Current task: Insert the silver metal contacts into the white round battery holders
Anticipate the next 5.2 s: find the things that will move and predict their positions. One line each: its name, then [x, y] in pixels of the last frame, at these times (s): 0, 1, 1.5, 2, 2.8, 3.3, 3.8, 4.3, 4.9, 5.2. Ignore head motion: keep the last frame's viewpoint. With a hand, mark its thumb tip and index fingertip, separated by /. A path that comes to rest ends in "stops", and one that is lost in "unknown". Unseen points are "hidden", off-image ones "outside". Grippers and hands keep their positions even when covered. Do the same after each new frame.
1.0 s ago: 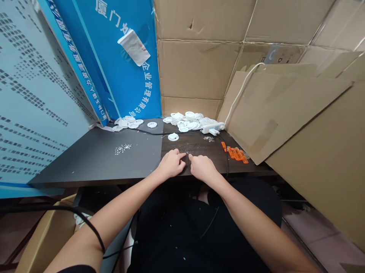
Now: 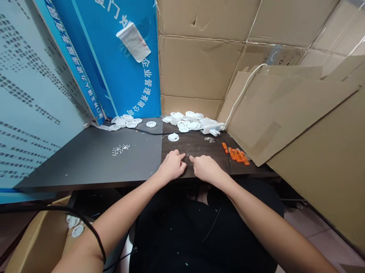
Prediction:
white round battery holder: [173, 137] [173, 137] [173, 137] [173, 137] [173, 137] [173, 137] [176, 135] [182, 140] [184, 145] [185, 146]
small blue-handled screwdriver: hidden [190, 158] [192, 157] [200, 156] [206, 150] [202, 156] [189, 147] hidden hidden hidden
left hand: [181, 161]/[184, 159] [185, 162]/[187, 152] [188, 159]/[190, 157] [197, 181]/[198, 174] [197, 166]/[191, 147] [184, 161]/[184, 162] [178, 137]/[174, 138] [164, 139]/[164, 138] [129, 146]/[128, 147] [127, 144]/[125, 147]
right hand: [196, 163]/[190, 158] [197, 163]/[190, 157] [200, 161]/[192, 157] [209, 158]/[202, 156] [212, 155]/[206, 151] [208, 155]/[204, 158] [193, 148]/[193, 145] [178, 148]/[179, 132] [181, 151]/[183, 139] [181, 153]/[184, 140]

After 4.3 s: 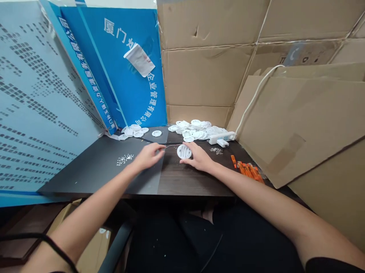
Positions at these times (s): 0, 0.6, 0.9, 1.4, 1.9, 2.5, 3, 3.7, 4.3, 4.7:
white round battery holder: [184, 152] [187, 158] [188, 159] [188, 160] stops
silver metal contact: hidden hidden [125, 156] [152, 152] [180, 149] [182, 151] [186, 154] hidden hidden hidden
left hand: [164, 152]/[165, 149] [132, 157]/[132, 158] [130, 156]/[129, 158] [176, 154]/[175, 154] [180, 148]/[177, 149] [182, 153]/[179, 151] [185, 154]/[185, 154] [186, 156]/[186, 158] [184, 163]/[190, 160] [180, 165]/[190, 163]
right hand: [180, 162]/[182, 144] [183, 164]/[186, 150] [183, 166]/[187, 152] [183, 167]/[188, 155] [183, 171]/[185, 155] [187, 168]/[189, 153] [184, 167]/[187, 154] [185, 168]/[190, 157] stops

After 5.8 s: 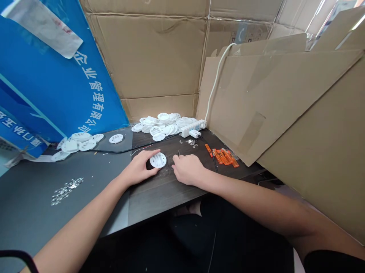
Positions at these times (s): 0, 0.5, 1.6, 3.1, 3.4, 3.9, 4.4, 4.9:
white round battery holder: [158, 160] [160, 160] [167, 162] stops
left hand: [158, 168]/[159, 151] [164, 169]/[162, 151] [170, 172]/[169, 154] [170, 174]/[168, 155] [170, 172]/[167, 152] [170, 173]/[168, 152] [170, 173]/[170, 153] [171, 175]/[171, 158]
right hand: [174, 166]/[176, 162] [182, 141]/[181, 140] [169, 155]/[168, 156] [173, 157]/[172, 157] [172, 154]/[171, 155] [171, 156]/[172, 154] [167, 157]/[168, 155] [166, 159]/[167, 157]

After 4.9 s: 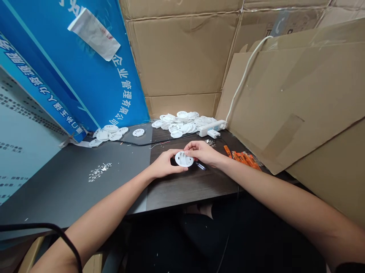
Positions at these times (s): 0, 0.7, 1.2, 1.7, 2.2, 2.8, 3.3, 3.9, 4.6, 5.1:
white round battery holder: [184, 159] [179, 153] [180, 156] [183, 162] [182, 159] stops
small blue-handled screwdriver: [200, 165] [194, 146] [190, 146] [190, 145] hidden hidden hidden hidden hidden hidden
left hand: [187, 170]/[188, 154] [183, 162]/[183, 152] [185, 167]/[184, 152] [186, 173]/[185, 165] [186, 169]/[185, 163] [185, 171]/[185, 159] [185, 171]/[186, 159] [186, 170]/[183, 165] [184, 166]/[182, 164] [183, 165]/[178, 165]
right hand: [183, 155]/[184, 153] [195, 152]/[197, 152] [182, 153]/[188, 154] [179, 155]/[185, 155] [184, 151]/[177, 146] [190, 154]/[179, 152] [190, 155]/[179, 153] [188, 156]/[180, 155] [188, 156]/[175, 154] [192, 156]/[178, 154]

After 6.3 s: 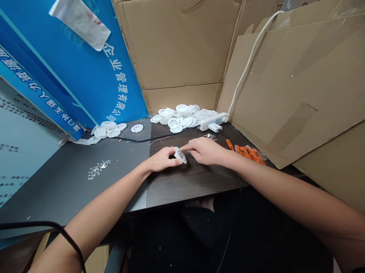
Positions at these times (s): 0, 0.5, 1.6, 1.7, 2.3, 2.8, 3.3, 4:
right hand: [191, 150]/[177, 151] [193, 151]/[178, 151] [194, 151]/[178, 152] [193, 152]/[178, 153] [192, 151]/[180, 152] [194, 152]/[180, 153] [194, 153]/[180, 155] [195, 150]/[186, 151]

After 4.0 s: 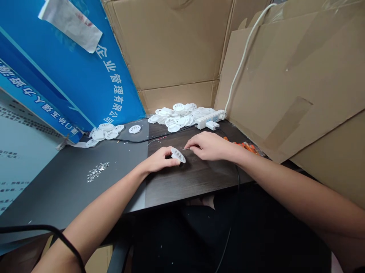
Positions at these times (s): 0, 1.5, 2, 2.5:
left hand: [182, 163]/[180, 161] [178, 161]/[178, 142] [175, 156]/[177, 151] [176, 155]/[178, 155]

